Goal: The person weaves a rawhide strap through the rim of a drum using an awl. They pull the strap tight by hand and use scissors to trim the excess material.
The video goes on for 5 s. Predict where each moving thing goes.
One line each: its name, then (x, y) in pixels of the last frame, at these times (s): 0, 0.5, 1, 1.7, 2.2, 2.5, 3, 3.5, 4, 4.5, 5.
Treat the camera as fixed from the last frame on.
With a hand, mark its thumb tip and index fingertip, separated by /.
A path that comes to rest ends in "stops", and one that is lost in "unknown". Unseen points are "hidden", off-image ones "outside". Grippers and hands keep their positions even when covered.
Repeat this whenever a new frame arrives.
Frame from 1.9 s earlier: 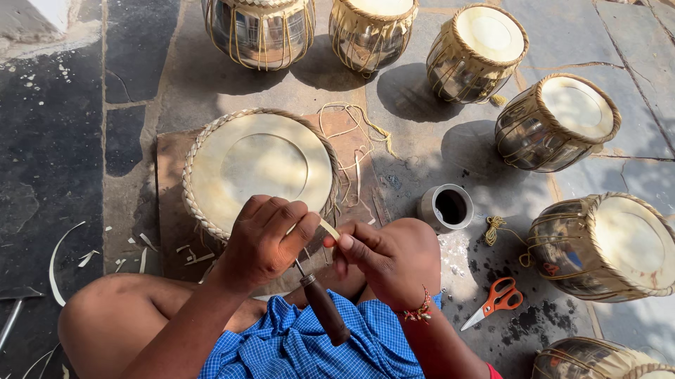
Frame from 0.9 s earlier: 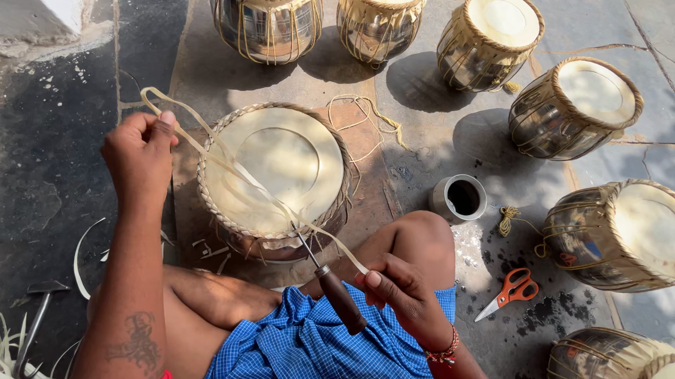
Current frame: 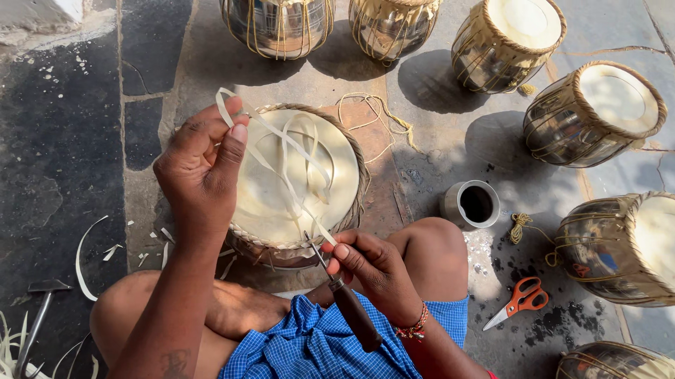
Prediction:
wooden-handled awl: (348, 303) (348, 303) (348, 303) (329, 302) (330, 306) (385, 306) (330, 329) stops
long cream rawhide strap: (285, 147) (291, 153) (281, 171) (285, 173) (283, 170) (289, 167) (293, 176) (385, 286) (331, 293) (357, 321) (347, 315)
left hand: (242, 131)/(243, 128) (282, 223)/(273, 223) (299, 241)/(288, 250) (288, 237)/(277, 243) (306, 242)/(292, 245) (310, 255)/(300, 253) (298, 255)/(301, 247) (296, 254)/(306, 246) (299, 254)/(306, 242) (297, 255)/(300, 238) (299, 263)/(295, 246)
right hand: (340, 251)/(327, 248) (309, 228)/(300, 223) (309, 252)/(316, 250) (313, 313)/(319, 278) (312, 318)/(308, 282) (383, 334)/(363, 282) (326, 294)/(341, 287) (445, 369)/(436, 368) (328, 274)/(329, 274) outside (312, 284)/(315, 291)

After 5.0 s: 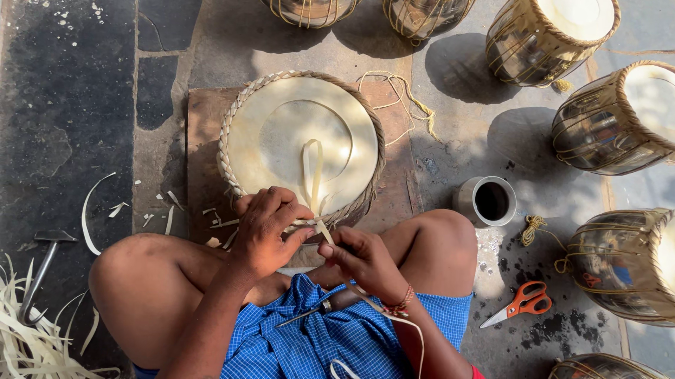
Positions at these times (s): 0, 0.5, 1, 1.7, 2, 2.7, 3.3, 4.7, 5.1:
wooden-handled awl: (335, 303) (335, 303) (335, 303) (454, 233) (428, 166) (343, 121) (401, 177) (380, 205) (388, 272)
long cream rawhide strap: (353, 286) (336, 298) (355, 300) (320, 322) (314, 306) (315, 270) (310, 288) (309, 303) (312, 303)
left hand: (310, 232)/(309, 215) (313, 240)/(308, 223) (313, 233)/(308, 221) (316, 244)/(313, 223) (320, 237)/(316, 221) (324, 222)/(318, 214) (324, 224)/(317, 215) (321, 229)/(317, 214) (330, 225)/(325, 212)
right hand: (322, 253)/(323, 261) (351, 257)/(344, 250) (353, 258)/(347, 264) (463, 247)/(458, 201) (506, 149)/(507, 119) (372, 86)/(375, 80) (454, 173)/(472, 160) (391, 218)/(379, 203) (390, 299)/(387, 254)

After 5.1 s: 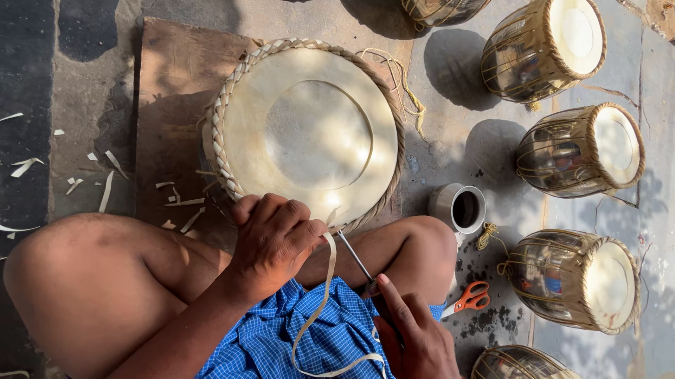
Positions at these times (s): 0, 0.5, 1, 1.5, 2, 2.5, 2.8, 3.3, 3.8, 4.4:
wooden-handled awl: (380, 295) (356, 296) (332, 280) (329, 274) (329, 273) (329, 271) (328, 271) (328, 271) (330, 273) (345, 295)
long cream rawhide strap: (301, 335) (301, 341) (303, 354) (300, 351) (304, 349) (305, 347) (307, 348) (314, 351) (323, 351) (371, 335)
left hand: (322, 238)/(323, 227) (321, 230)/(321, 218) (327, 210)/(326, 203) (344, 201)/(335, 194) (334, 203)/(330, 199) (331, 205)/(329, 197) (342, 202)/(334, 197) (342, 213)/(342, 200) (339, 226)/(343, 211) (338, 223)/(344, 214)
right hand: (375, 319)/(379, 273) (359, 298)/(338, 265) (326, 283)/(318, 251) (325, 283)/(316, 250) (325, 281)/(315, 249) (324, 280)/(314, 248) (324, 279)/(314, 247) (325, 280)/(313, 248) (323, 282)/(313, 256) (351, 216)/(355, 206)

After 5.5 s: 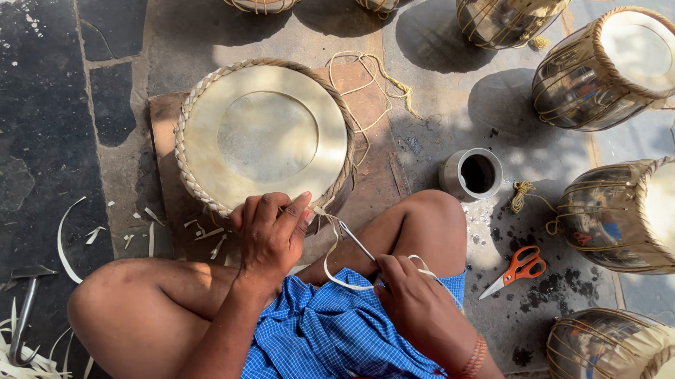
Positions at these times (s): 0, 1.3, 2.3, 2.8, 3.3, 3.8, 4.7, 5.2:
wooden-handled awl: (378, 265) (318, 297) (409, 248) (380, 256) (316, 175) (290, 149) (279, 147) (293, 180)
long cream rawhide strap: (343, 282) (375, 241) (176, 181) (135, 109) stops
wide metal drum with partly braided rim: (265, 142) (265, 142) (265, 142) (263, 162) (246, 145) (236, 132) (235, 135) (234, 147)
left hand: (308, 215)/(309, 198) (289, 237)/(286, 226) (116, 133)/(56, 100) (299, 213)/(286, 208) (267, 121)/(243, 102) (278, 120)/(243, 102) (271, 116)/(242, 107) (298, 136)/(279, 131)
right hand: (374, 289)/(376, 261) (341, 306)/(327, 288) (409, 260)/(399, 236) (382, 267)/(377, 230) (329, 200)/(332, 161) (320, 181)/(308, 141) (304, 177)/(309, 143) (328, 163)/(306, 155)

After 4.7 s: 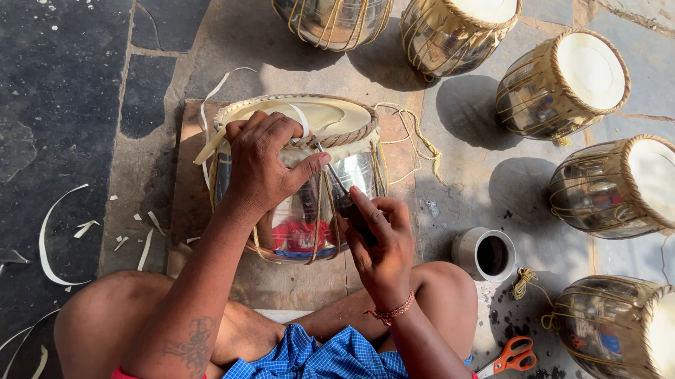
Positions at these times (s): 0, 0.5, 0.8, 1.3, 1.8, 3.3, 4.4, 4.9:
wooden-handled awl: (349, 207) (360, 234) (368, 246) (357, 299) (365, 343) stops
long cream rawhide strap: (207, 137) (207, 137) (207, 137) (227, 278) (616, 149) (346, 185) (302, 266) (274, 278)
wide metal drum with partly braided rim: (297, 177) (306, 183) (307, 190) (323, 225) (330, 236) stops
left hand: (332, 159)/(303, 141) (356, 187)/(336, 176) (372, 201)/(357, 185) (356, 268)/(347, 266) (430, 264)/(467, 243) (270, 127)/(254, 162) (376, 338)/(360, 307) (349, 306)/(343, 294)
right hand: (348, 228)/(361, 194) (380, 222)/(353, 203) (387, 240)/(358, 219) (360, 305)/(363, 273) outside/(350, 352) (400, 341)/(383, 326) (368, 318)/(361, 308) (357, 305)/(371, 273)

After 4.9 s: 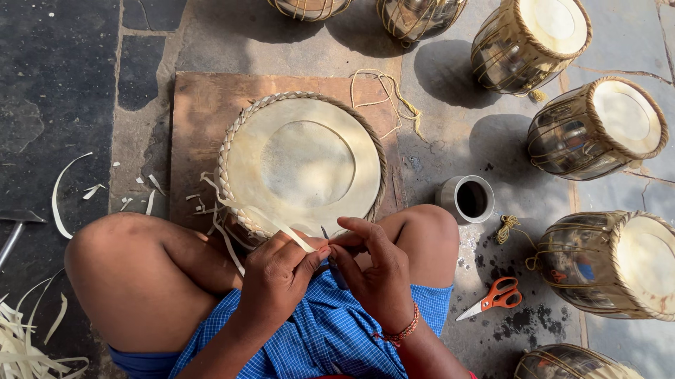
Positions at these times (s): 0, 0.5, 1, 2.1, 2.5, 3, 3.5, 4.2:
wooden-handled awl: (336, 270) (336, 270) (336, 270) (335, 241) (334, 163) (399, 291) (341, 280) (346, 293)
long cream rawhide strap: (248, 214) (229, 189) (223, 184) (237, 201) (193, 124) (378, 229) (341, 159) (337, 205)
wide metal drum with partly braided rim: (302, 174) (302, 174) (302, 174) (302, 155) (302, 144) (292, 140) (302, 143) (292, 147)
left hand: (327, 251)/(321, 241) (312, 233)/(304, 230) (310, 230)/(300, 230) (337, 203)/(335, 166) (322, 115)/(319, 93) (318, 116)/(314, 114) (331, 122)/(328, 114) (320, 115)/(317, 111)
right hand: (335, 250)/(345, 219) (348, 235)/(353, 215) (339, 232)/(341, 216) (339, 236)/(356, 213) (323, 200)/(342, 147) (375, 302)/(400, 271) (369, 241)/(367, 223) (355, 297)/(357, 288)

